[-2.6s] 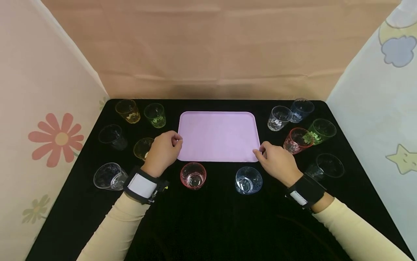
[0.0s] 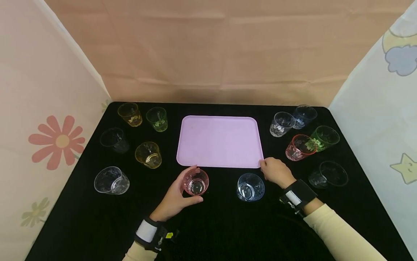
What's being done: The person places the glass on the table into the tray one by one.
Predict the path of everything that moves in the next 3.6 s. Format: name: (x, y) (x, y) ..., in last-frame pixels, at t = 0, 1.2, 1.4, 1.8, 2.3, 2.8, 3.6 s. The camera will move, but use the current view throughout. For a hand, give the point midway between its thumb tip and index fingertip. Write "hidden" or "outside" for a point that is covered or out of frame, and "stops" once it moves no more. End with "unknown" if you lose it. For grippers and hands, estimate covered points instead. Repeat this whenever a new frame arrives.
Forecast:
red transparent glass: (196, 182) (193, 136) (194, 131) (192, 126) (192, 124) (191, 121) (191, 116)
left hand: (201, 183) (198, 136) (198, 130) (196, 125) (196, 123) (195, 120) (194, 115)

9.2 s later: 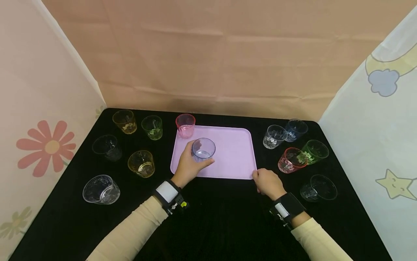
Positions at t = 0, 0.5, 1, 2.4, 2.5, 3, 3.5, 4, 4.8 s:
blue transparent glass: (203, 151) (188, 143) (185, 142) stops
left hand: (209, 151) (192, 143) (188, 140) (183, 137) (182, 137) (181, 134) (181, 130) (169, 129) (92, 147)

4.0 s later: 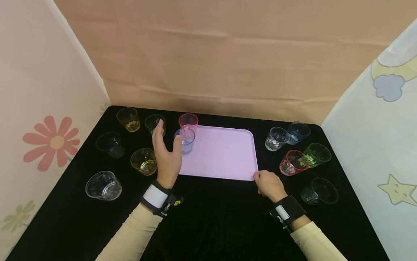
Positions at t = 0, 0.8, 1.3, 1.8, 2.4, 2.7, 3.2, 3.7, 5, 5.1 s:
clear colorless glass: (104, 186) (104, 186) (104, 186) (104, 186) (104, 186) (102, 184) (103, 184) (101, 183) (175, 165) (177, 164)
left hand: (172, 128) (97, 143) (65, 166) (79, 183) (94, 185) (104, 183) (107, 182) (106, 181) (184, 164) (186, 163)

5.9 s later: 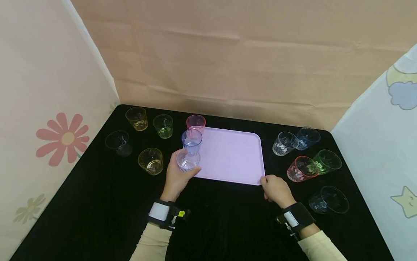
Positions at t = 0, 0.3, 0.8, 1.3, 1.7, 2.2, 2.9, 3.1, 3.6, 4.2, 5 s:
left hand: (194, 160) (194, 160) (194, 159) (193, 158) (192, 158) (189, 157) (182, 149) (181, 147) (168, 143) (136, 141) (137, 151)

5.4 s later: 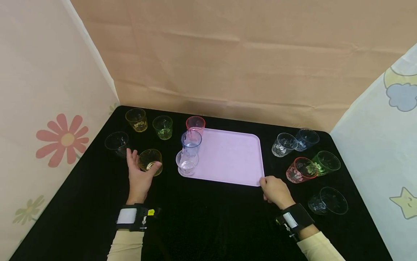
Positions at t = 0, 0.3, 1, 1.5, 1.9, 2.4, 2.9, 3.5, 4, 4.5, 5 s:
yellow transparent glass: (150, 162) (150, 162) (150, 162) (151, 161) (152, 161) (152, 164) (152, 169) (170, 174) (185, 174) (213, 182) (220, 184)
left hand: (143, 155) (148, 157) (155, 158) unknown

